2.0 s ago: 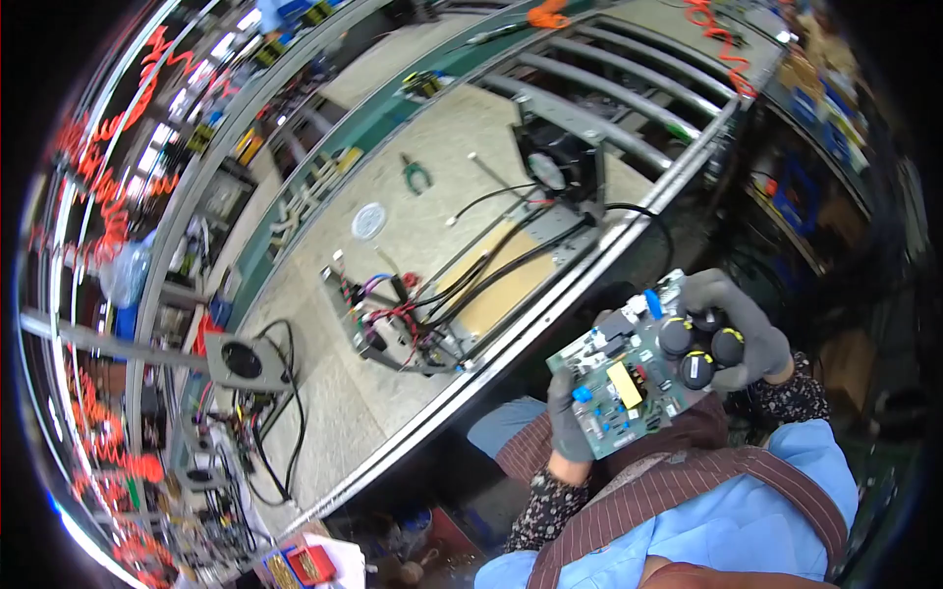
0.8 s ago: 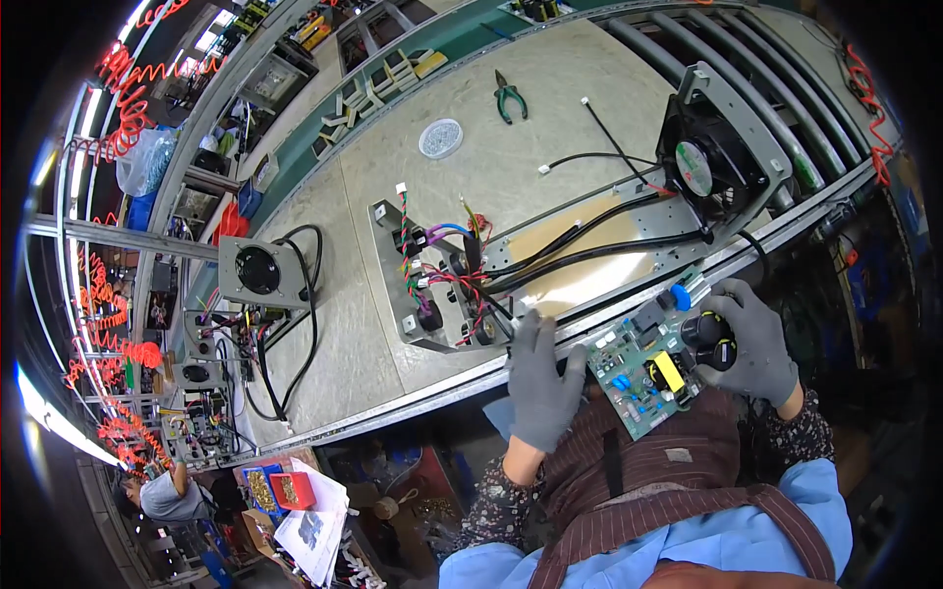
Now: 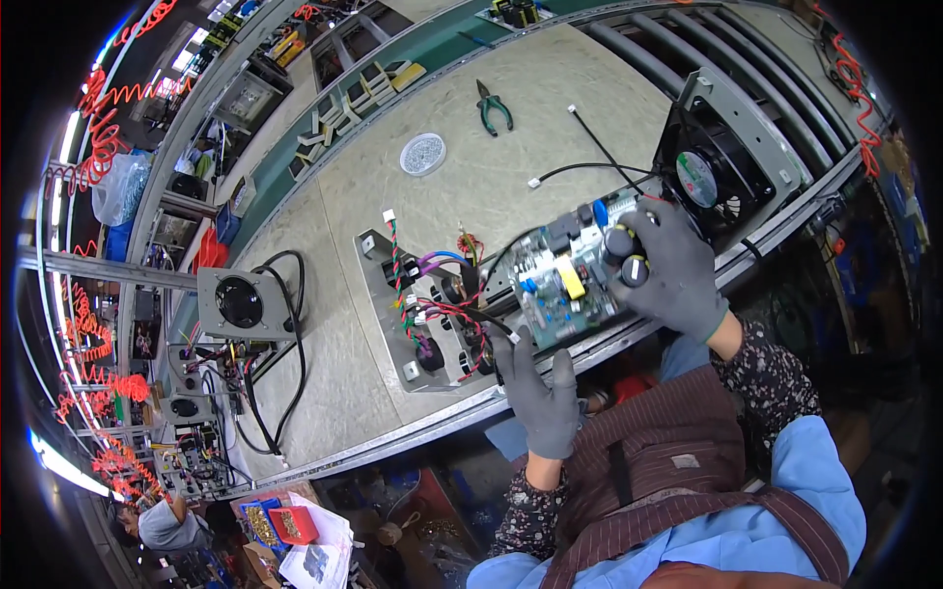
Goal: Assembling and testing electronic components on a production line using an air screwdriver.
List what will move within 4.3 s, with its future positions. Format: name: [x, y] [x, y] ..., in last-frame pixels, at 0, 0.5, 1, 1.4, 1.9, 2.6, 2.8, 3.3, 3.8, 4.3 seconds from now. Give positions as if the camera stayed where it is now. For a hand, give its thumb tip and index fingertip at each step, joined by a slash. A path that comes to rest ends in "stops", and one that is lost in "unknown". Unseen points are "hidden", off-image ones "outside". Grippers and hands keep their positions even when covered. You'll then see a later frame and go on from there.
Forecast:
green circuit board: [578, 271] [563, 267] [552, 252] [557, 247] [568, 251] [586, 244] [586, 246] [585, 248] [580, 250] [576, 257]
left hand: [565, 354]/[522, 332] [577, 358]/[559, 337] [550, 304]/[534, 306] [560, 309]/[523, 293] [553, 316]/[517, 286] [543, 323]/[513, 289] [539, 323]/[512, 293] [535, 322]/[510, 294] [531, 323]/[508, 292] [531, 303]/[514, 276]
right hand: [622, 277]/[627, 223] [620, 268]/[621, 219] [618, 266]/[611, 218] [617, 276]/[613, 219] [615, 279]/[617, 227] [605, 293]/[609, 234] [607, 295]/[608, 236] [625, 244]/[631, 211] [623, 246]/[622, 215] [634, 235]/[619, 207]

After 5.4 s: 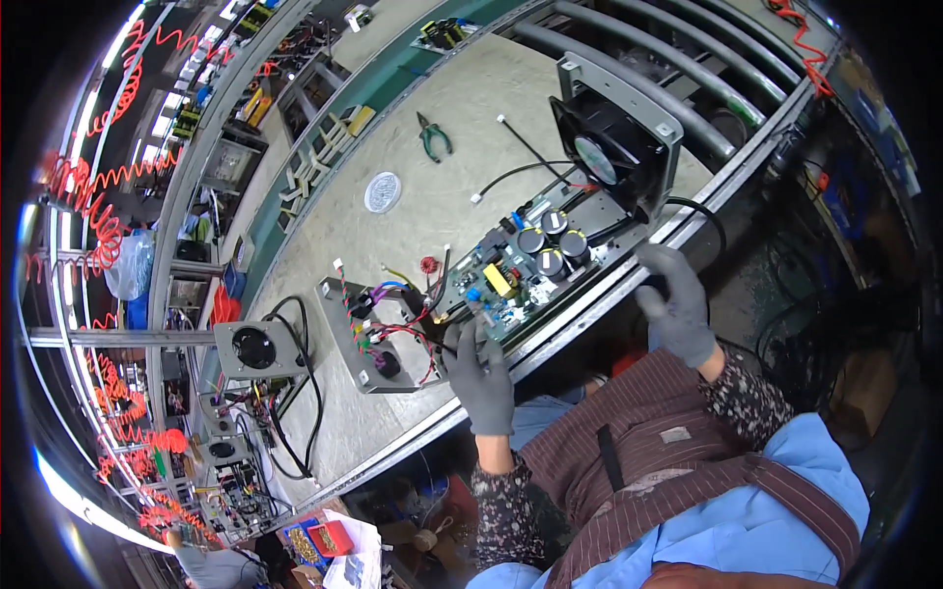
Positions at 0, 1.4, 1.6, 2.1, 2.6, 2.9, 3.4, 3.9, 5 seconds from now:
metal chassis with fan and wires: [516, 286] [502, 249] [495, 265] stops
round dish of screws: [382, 191] [382, 191] [382, 191] [378, 192] [468, 159] [550, 324] [582, 316] stops
green and black air screwdriver: [781, 162] hidden [786, 147] [801, 165] [831, 150] [779, 232] [694, 243] [637, 223] [643, 235]
left hand: [494, 347]/[482, 323] [508, 288]/[499, 279] [439, 185]/[422, 186] [402, 187]/[354, 207] [509, 164]/[432, 156] [590, 340]/[524, 295] [617, 327]/[566, 287] stops
right hand: [644, 292]/[648, 254] [728, 181]/[728, 165] [773, 161]/[785, 158] [788, 168]/[787, 159] [855, 173]/[803, 119] [783, 312]/[755, 253] [605, 312]/[605, 275] [576, 283]/[568, 255] [585, 289]/[577, 267]

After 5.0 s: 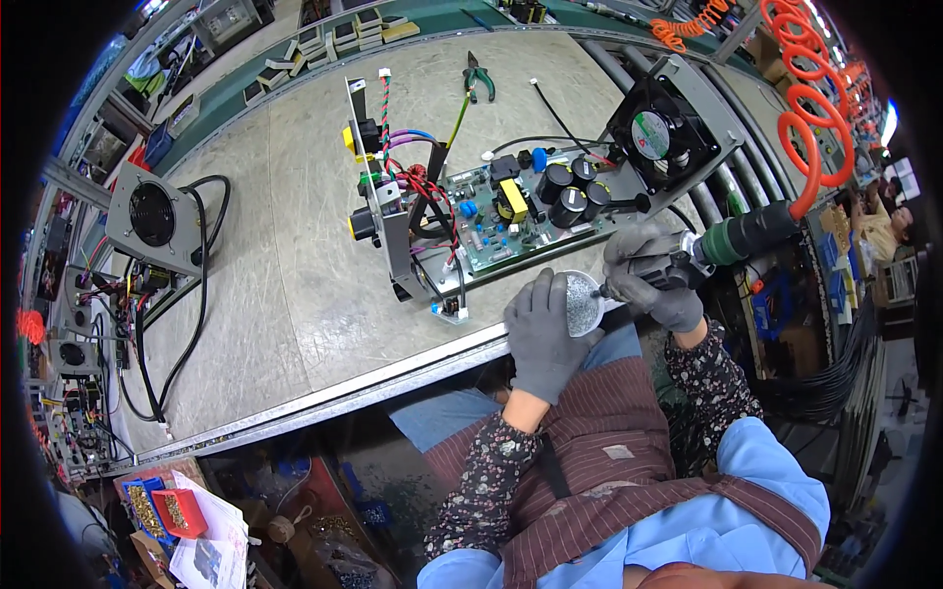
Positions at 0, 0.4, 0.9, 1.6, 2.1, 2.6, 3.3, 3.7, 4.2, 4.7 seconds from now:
green and black air screwdriver: [698, 252] [703, 146] [691, 139] [701, 230] [693, 234] [693, 230] [720, 169] [516, 65] [445, 57] [456, 60]
left hand: [594, 335]/[565, 276] [593, 337]/[561, 277] [593, 338]/[559, 279] [588, 340]/[559, 276] [585, 339]/[559, 279] [587, 337]/[559, 278] [579, 337]/[551, 280] stops
right hand: [615, 281]/[623, 256] [636, 164]/[645, 132] [629, 162]/[635, 131] [623, 249]/[634, 217] [615, 253]/[623, 222] [618, 249]/[626, 224] [611, 194]/[617, 147] [448, 103]/[453, 81] [404, 109]/[404, 87] [425, 108]/[424, 88]

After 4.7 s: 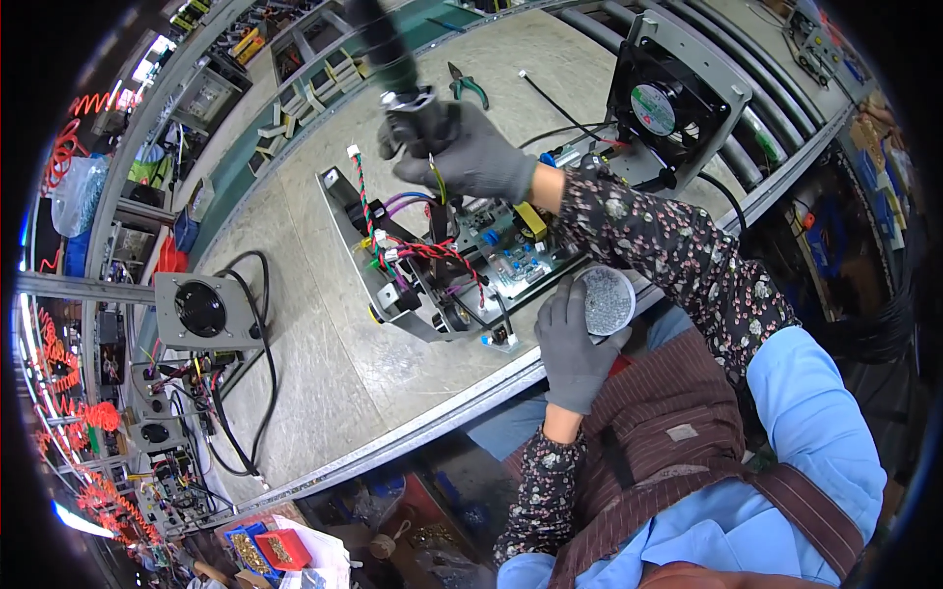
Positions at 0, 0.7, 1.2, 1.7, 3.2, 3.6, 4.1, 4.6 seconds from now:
green and black air screwdriver: [410, 106] [691, 208] [679, 205] [683, 230] [477, 197] [472, 201] [512, 185] [698, 202]
right hand: [399, 165]/[391, 144] [613, 249]/[613, 218] [606, 255]/[600, 231] [609, 279]/[609, 266] [444, 274]/[442, 250] [445, 275]/[436, 251] [474, 258]/[461, 233] [618, 249]/[619, 211]

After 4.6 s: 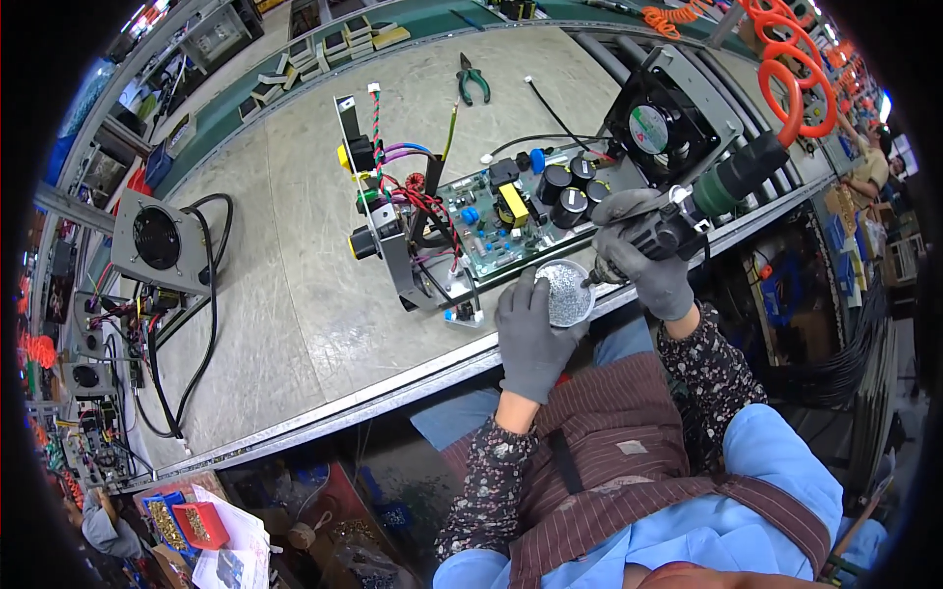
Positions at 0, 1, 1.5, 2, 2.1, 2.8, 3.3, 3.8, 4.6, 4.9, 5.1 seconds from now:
round dish of screws: [564, 293] [563, 300] [564, 307] [558, 304] [553, 303] [550, 299] [552, 301] [549, 299] [544, 293] stops
green and black air screwdriver: [687, 215] [717, 190] [616, 60] [571, 62] [571, 61] [570, 60] [565, 59] [565, 54] [797, 165] [802, 175] [808, 183]
left hand: [579, 325]/[547, 282] [575, 331]/[546, 292] [581, 339]/[547, 299] [577, 335]/[543, 296] [572, 333]/[538, 295] [563, 329]/[531, 291] [566, 331]/[534, 293] [564, 327]/[531, 289] [561, 322]/[522, 282] [562, 320]/[523, 279] unknown
right hand: [605, 246]/[614, 210] [613, 206]/[612, 183] [564, 84]/[567, 70] [545, 87]/[546, 72] [543, 86]/[545, 72] [536, 86]/[540, 73] [538, 87]/[540, 74] [536, 83]/[540, 74] [837, 159]/[824, 127] [846, 172]/[833, 142] [848, 176]/[836, 142]

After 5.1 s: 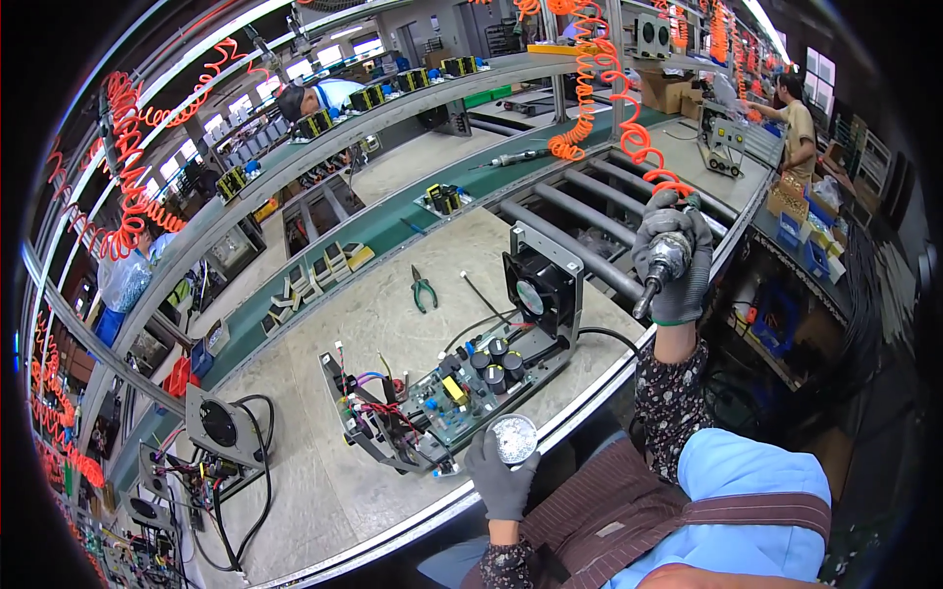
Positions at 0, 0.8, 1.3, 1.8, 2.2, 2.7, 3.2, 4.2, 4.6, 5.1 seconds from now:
green and black air screwdriver: [667, 255] [700, 302] [676, 292] [679, 299] [682, 294] [636, 334] [621, 345] [575, 343] [554, 346] [553, 346]
blue-handled metal tweezers: [413, 227] [413, 227] [413, 227] [443, 239] [380, 195] [541, 454] [527, 489] [502, 472] [492, 469] hidden
right hand: [701, 214]/[679, 192] [714, 275]/[714, 270] [690, 300]/[686, 293] [690, 302]/[685, 293] [696, 291]/[690, 276] [660, 290]/[639, 273] [644, 296]/[620, 281] [539, 383]/[529, 345] [517, 390]/[513, 359] [534, 389]/[526, 373]

